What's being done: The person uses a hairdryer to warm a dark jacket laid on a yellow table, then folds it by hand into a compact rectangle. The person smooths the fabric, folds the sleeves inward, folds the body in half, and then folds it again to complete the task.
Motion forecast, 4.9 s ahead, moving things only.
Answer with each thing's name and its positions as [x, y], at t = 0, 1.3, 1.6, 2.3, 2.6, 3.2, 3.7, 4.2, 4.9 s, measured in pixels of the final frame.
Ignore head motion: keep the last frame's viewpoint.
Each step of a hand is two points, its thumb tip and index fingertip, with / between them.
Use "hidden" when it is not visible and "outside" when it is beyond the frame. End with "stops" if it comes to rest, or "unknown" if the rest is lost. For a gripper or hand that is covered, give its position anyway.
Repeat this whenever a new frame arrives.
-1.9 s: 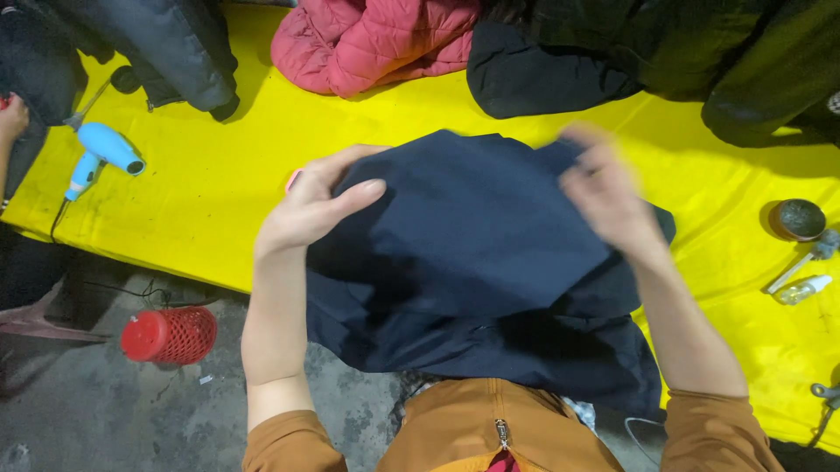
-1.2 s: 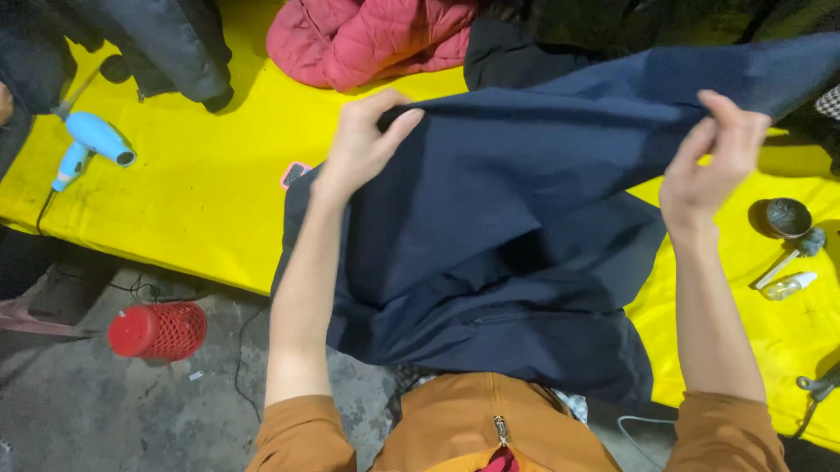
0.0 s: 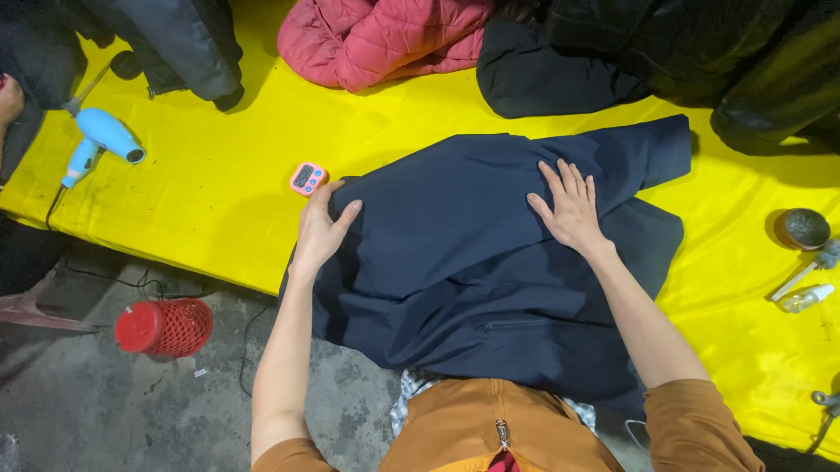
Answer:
navy blue zip jacket: [486, 260] [511, 251] [506, 249] [507, 252] [506, 252] [503, 245] [508, 213] [502, 214] [536, 213]
pink digital timer: [308, 178] [308, 178] [308, 178] [308, 178] [308, 178] [308, 178] [308, 178] [308, 178] [239, 185]
left hand: [360, 202]/[341, 182] [434, 133]/[422, 141] [436, 136]/[419, 123] [489, 193]/[471, 164] [490, 191]/[472, 163] [482, 239]/[482, 197] [450, 86]/[457, 62] [383, 111]/[368, 77] [264, 187]/[211, 171]
right hand: [527, 192]/[538, 162] [603, 159]/[621, 155] [584, 141]/[601, 120] [500, 192]/[500, 160] [553, 167]/[565, 137] [573, 173]/[588, 150] [542, 242]/[551, 174] [663, 199]/[657, 191] [768, 201]/[754, 192]

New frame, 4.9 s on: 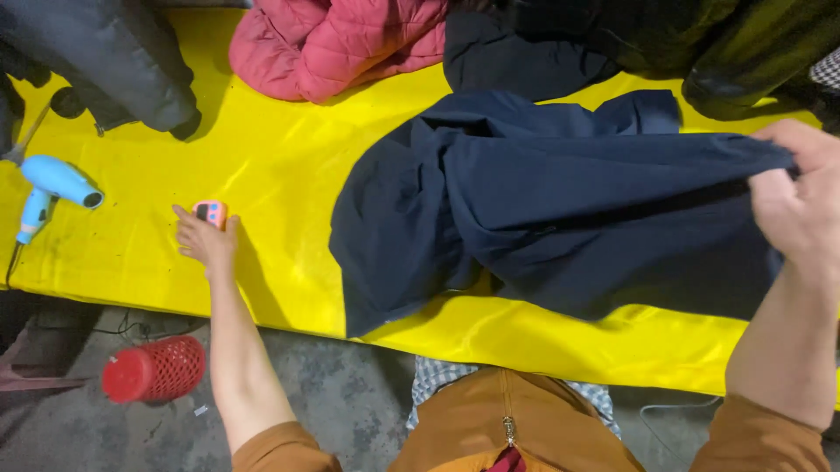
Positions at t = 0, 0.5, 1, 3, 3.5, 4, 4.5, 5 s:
navy blue zip jacket: [525, 203] [557, 193] [466, 132] [473, 117] [472, 191] [468, 193] [477, 214] [480, 215]
left hand: [237, 211]/[178, 202] [390, 203]/[375, 171] [250, 35]/outside outside [259, 209]/[271, 193] [350, 127]/[327, 119] [323, 255]/[327, 231] [444, 94]/[412, 89]

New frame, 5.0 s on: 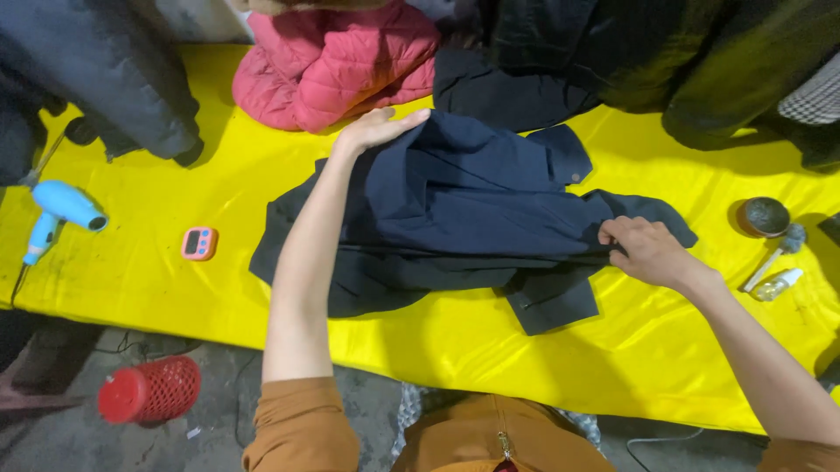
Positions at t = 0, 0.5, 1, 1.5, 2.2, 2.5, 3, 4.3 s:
navy blue zip jacket: [466, 226] [477, 190] [460, 187] [466, 180] [467, 180] [462, 187] [477, 241] [464, 234]
left hand: [427, 110]/[401, 105] outside [432, 129]/[425, 123] [408, 127]/[391, 103] [379, 301]/[372, 265] [345, 260]/[354, 236] [366, 350]/[342, 349] [356, 155]/[361, 144]
right hand: [610, 249]/[604, 246] [636, 119]/[623, 112] [573, 124]/[573, 107] [520, 140]/[533, 114] [547, 295]/[558, 243] [602, 267]/[575, 244] [692, 341]/[663, 330] [617, 162]/[642, 174]

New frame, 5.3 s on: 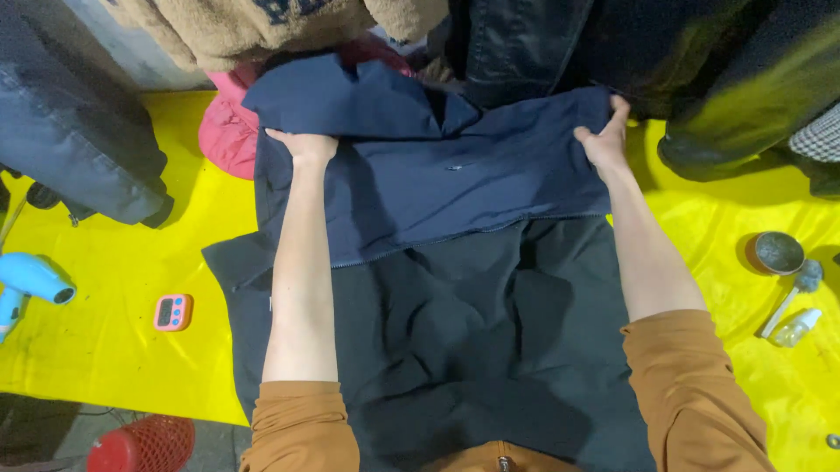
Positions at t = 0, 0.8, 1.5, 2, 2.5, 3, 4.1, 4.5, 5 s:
navy blue zip jacket: [440, 262] [454, 272] [452, 296] [448, 288] [450, 296] [453, 292] [457, 269] [444, 271] [449, 260]
left hand: [345, 132]/[312, 126] [458, 279]/[436, 216] [413, 350]/[396, 285] [352, 272]/[354, 251] [271, 271]/[276, 267] [285, 232]/[293, 228] [366, 157]/[362, 137] [398, 179]/[417, 157] [418, 124]/[409, 119]
right hand: [577, 130]/[614, 97] [624, 233]/[646, 230] [575, 312]/[580, 271] [593, 239]/[585, 215] [603, 228]/[590, 218] [575, 208]/[577, 185] [528, 213]/[539, 187] stops

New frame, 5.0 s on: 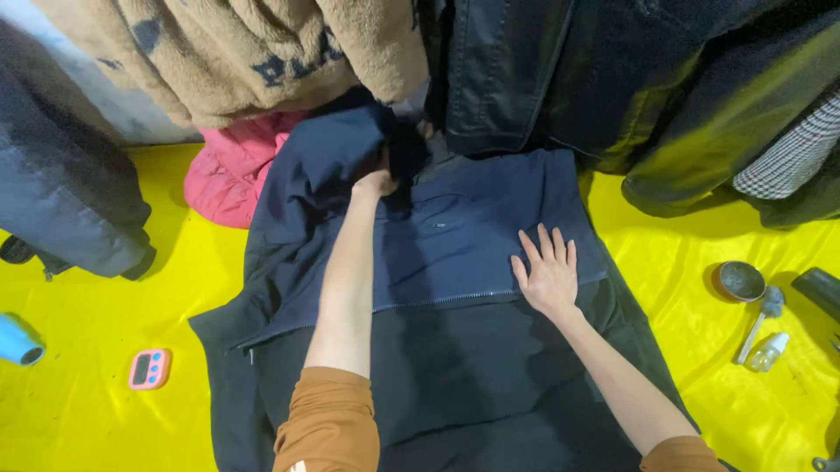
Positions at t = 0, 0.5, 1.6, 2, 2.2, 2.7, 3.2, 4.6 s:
navy blue zip jacket: [440, 302] [435, 305] [437, 324] [436, 338] [451, 355] [451, 353] [453, 342] [446, 318]
left hand: [404, 171]/[394, 167] [334, 194]/[339, 192] [325, 296]/[304, 272] [304, 310]/[281, 280] outside/[282, 441] outside [344, 426]/[311, 378] [242, 351]/[227, 336]
right hand: [510, 255]/[519, 231] [511, 256]/[519, 232] [536, 261]/[544, 236] [537, 299]/[546, 265] [580, 454]/[591, 456] outside [574, 301]/[570, 285] [585, 289]/[580, 274]

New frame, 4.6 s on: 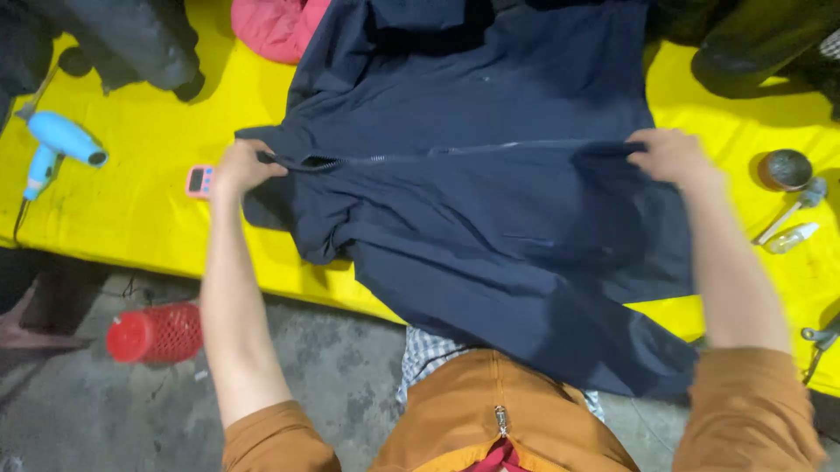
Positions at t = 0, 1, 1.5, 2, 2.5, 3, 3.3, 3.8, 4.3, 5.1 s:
left hand: [285, 169]/[272, 156] [383, 254]/[348, 196] [366, 175]/[345, 150] [346, 156]/[336, 162] [350, 164]/[337, 150] [447, 349]/[462, 297] [427, 372]/[420, 365] [328, 273]/[343, 243] [299, 296]/[309, 297] [379, 235]/[367, 215]
right hand: [629, 153]/[626, 141] [584, 177]/[615, 146] [567, 180]/[594, 145] [613, 145]/[639, 119] [623, 153]/[653, 115] [576, 327]/[574, 302] [571, 396]/[554, 370] [567, 400]/[548, 365] [611, 369]/[603, 342] [578, 194]/[597, 161]

